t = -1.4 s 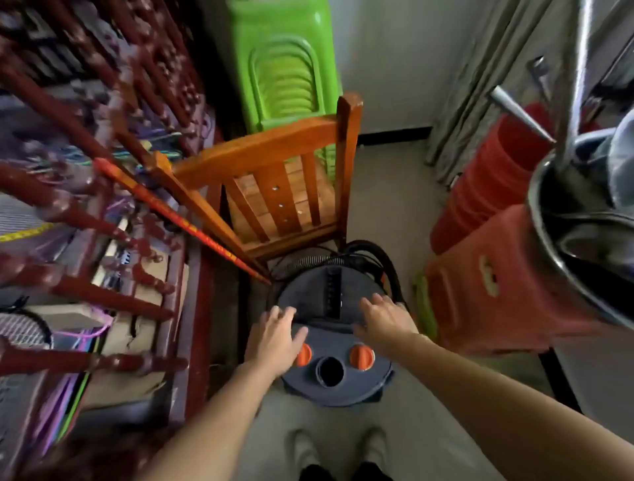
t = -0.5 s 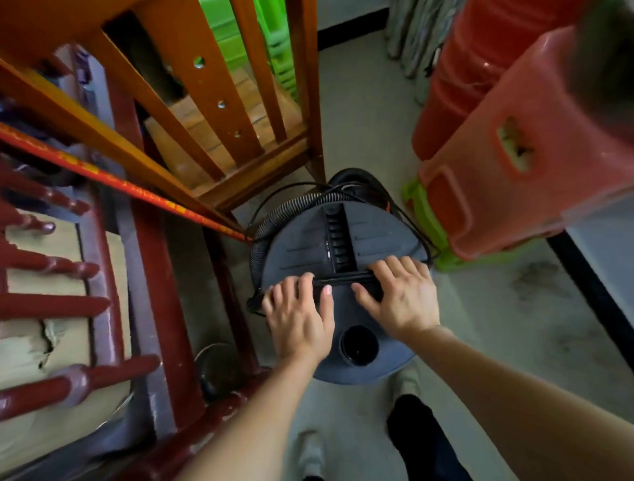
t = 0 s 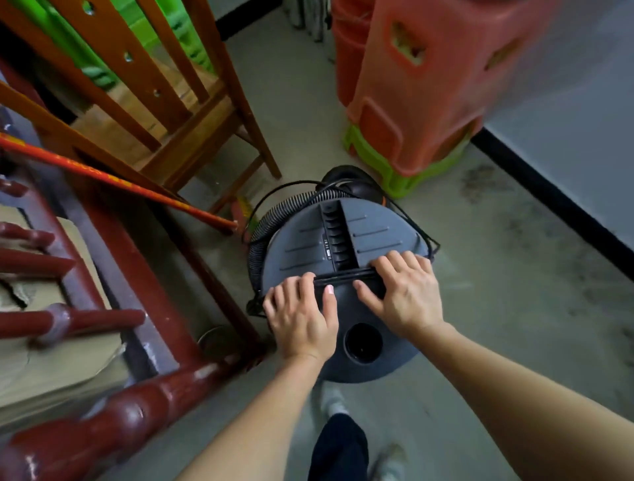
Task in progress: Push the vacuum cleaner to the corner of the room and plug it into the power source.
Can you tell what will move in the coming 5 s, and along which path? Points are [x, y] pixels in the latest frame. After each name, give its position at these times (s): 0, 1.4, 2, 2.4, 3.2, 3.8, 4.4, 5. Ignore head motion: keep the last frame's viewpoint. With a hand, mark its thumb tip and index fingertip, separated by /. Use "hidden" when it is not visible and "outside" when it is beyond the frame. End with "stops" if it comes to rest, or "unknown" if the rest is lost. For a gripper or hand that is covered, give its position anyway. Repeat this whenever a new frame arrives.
gray canister vacuum cleaner: [345, 286] outside outside stops
black power cord with plug: [342, 278] outside outside outside hidden hidden hidden outside
left hand: [326, 290]/[311, 284] outside outside outside unknown
right hand: [359, 279]/[380, 273] outside outside unknown

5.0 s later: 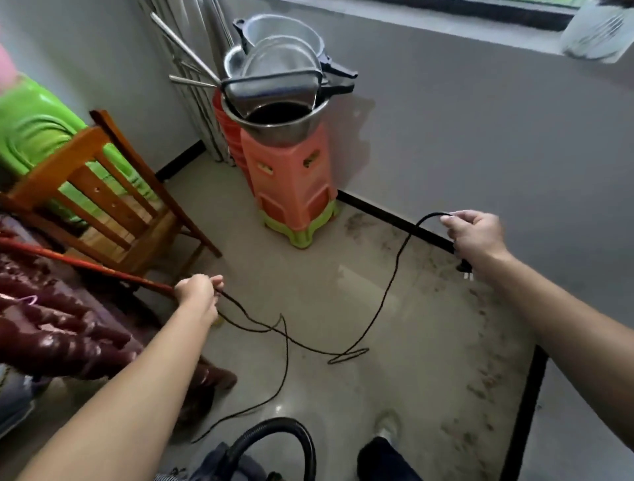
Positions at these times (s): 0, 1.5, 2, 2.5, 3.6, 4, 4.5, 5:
black power cord with plug: [332, 354] [379, 309] [386, 319] [454, 358] [455, 361] [422, 362] [343, 361] [331, 347]
left hand: [204, 283]/[210, 277] [504, 277]/[497, 281] [517, 297]/[511, 299] [510, 307]/[508, 310] [501, 315]/[498, 313] [448, 314]/[447, 310] [372, 341]/[368, 336] [302, 416]/[300, 414]
right hand: [442, 215]/[441, 221] [583, 336]/[580, 335] [535, 332]/[512, 329] [584, 369]/[578, 368] [596, 378]/[593, 377] [553, 346]/[552, 346] [433, 333]/[433, 334] [394, 392]/[389, 391]

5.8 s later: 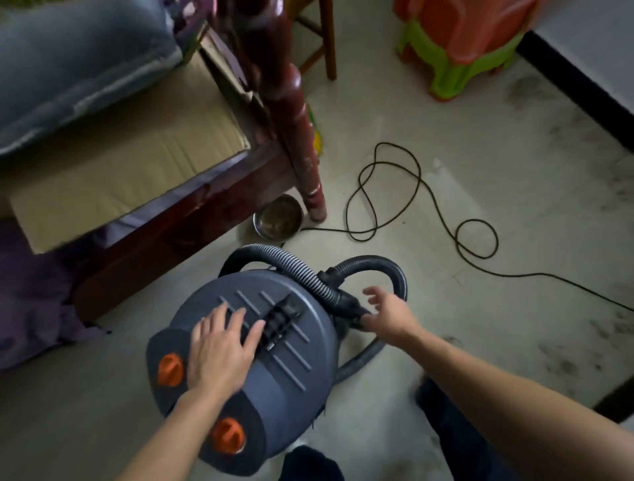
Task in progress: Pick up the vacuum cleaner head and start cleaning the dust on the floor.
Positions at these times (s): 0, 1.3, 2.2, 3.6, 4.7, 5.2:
ribbed vacuum hose with black and orange nozzle: [317, 286] [286, 298] [355, 480] outside outside outside
left hand: [257, 319]/[242, 308] [123, 349]/[121, 333] [196, 399]/[185, 386] outside outside outside
right hand: [361, 320]/[364, 296] [253, 323]/[293, 302] [265, 451]/[281, 453] outside unknown

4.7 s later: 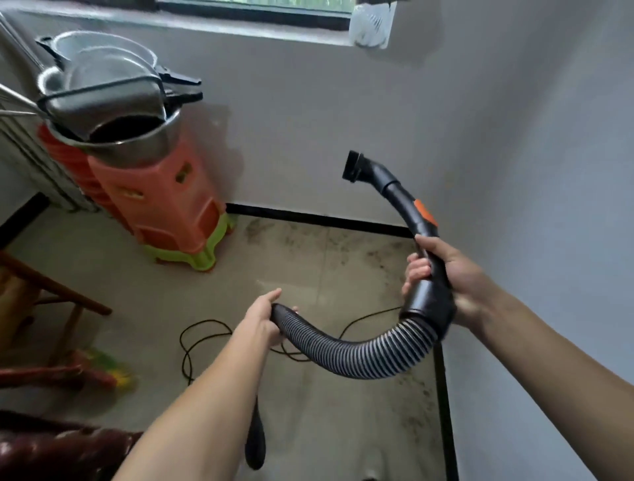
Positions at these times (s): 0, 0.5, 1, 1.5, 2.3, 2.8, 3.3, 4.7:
ribbed vacuum hose with black and orange nozzle: [396, 349] [367, 234] [331, 219] [306, 215] [295, 248] [285, 253] [292, 254] [276, 259]
left hand: [291, 292]/[293, 308] [266, 203]/[263, 200] [250, 213]/[248, 219] [239, 221]/[233, 236] [252, 256]/[254, 264] [249, 259]/[247, 267] [254, 257]/[255, 262] [238, 270]/[237, 277]
right hand: [413, 237]/[419, 254] [371, 187]/[379, 189] [324, 180]/[328, 179] [293, 178]/[297, 178] [281, 223]/[284, 221] [268, 225]/[272, 222] [274, 226]/[278, 223] [261, 231]/[262, 230]

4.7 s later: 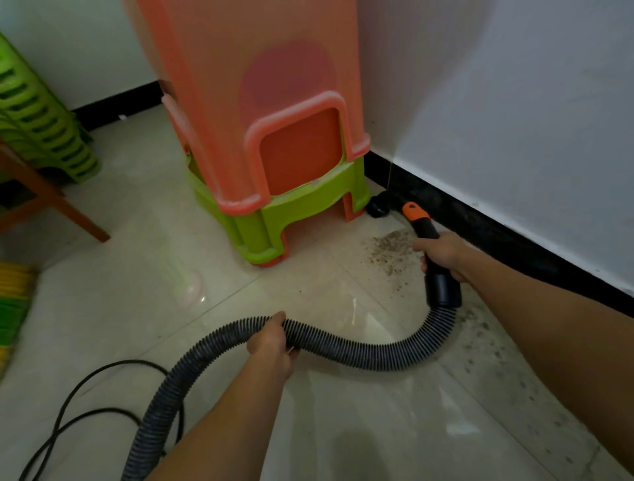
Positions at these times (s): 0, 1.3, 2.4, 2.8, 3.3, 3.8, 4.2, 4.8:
ribbed vacuum hose with black and orange nozzle: [408, 352] [441, 405] [496, 400] [490, 398] [547, 479] [502, 448] [502, 445] [490, 445]
left hand: [292, 314]/[284, 324] [307, 335]/[304, 345] [357, 316]/[359, 323] [344, 313]/[349, 322] [395, 324]/[390, 338] [345, 311]/[335, 324] [357, 327]/[352, 339] [340, 335]/[334, 346]
right hand: [414, 250]/[420, 248] [424, 286]/[434, 279] [484, 273]/[504, 264] [474, 272]/[490, 260] [548, 342]/[565, 333] [510, 322]/[514, 316] [493, 309]/[504, 303] [459, 308]/[468, 298]

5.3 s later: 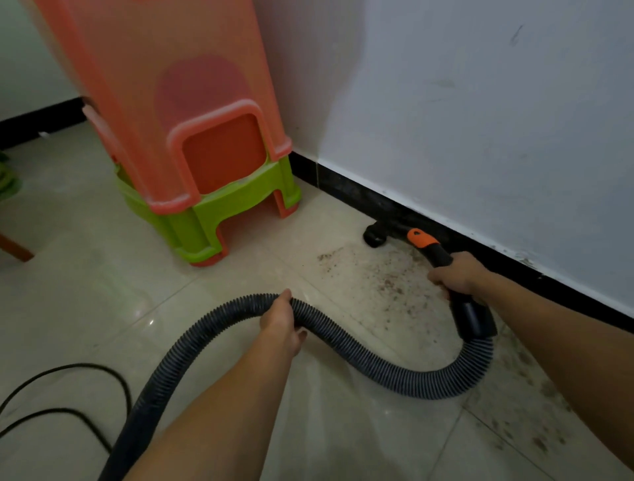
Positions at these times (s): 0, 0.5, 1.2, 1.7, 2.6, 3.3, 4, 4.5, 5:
ribbed vacuum hose with black and orange nozzle: [441, 384] [447, 420] [422, 404] [408, 408] [458, 395] [461, 396] [481, 437] [505, 449] [503, 430]
left hand: [295, 292]/[297, 304] [298, 301]/[298, 313] [264, 303]/[257, 316] [256, 311]/[248, 325] [276, 324]/[283, 327] [281, 305]/[276, 320] [291, 318]/[283, 329] [303, 320]/[296, 330] [326, 323]/[319, 334]
right hand: [431, 280]/[438, 276] [417, 306]/[421, 300] [401, 292]/[408, 282] [380, 300]/[380, 292] [429, 294]/[433, 285] [437, 284]/[451, 274] [444, 313]/[446, 308] [460, 322]/[461, 318] [463, 304]/[472, 293]

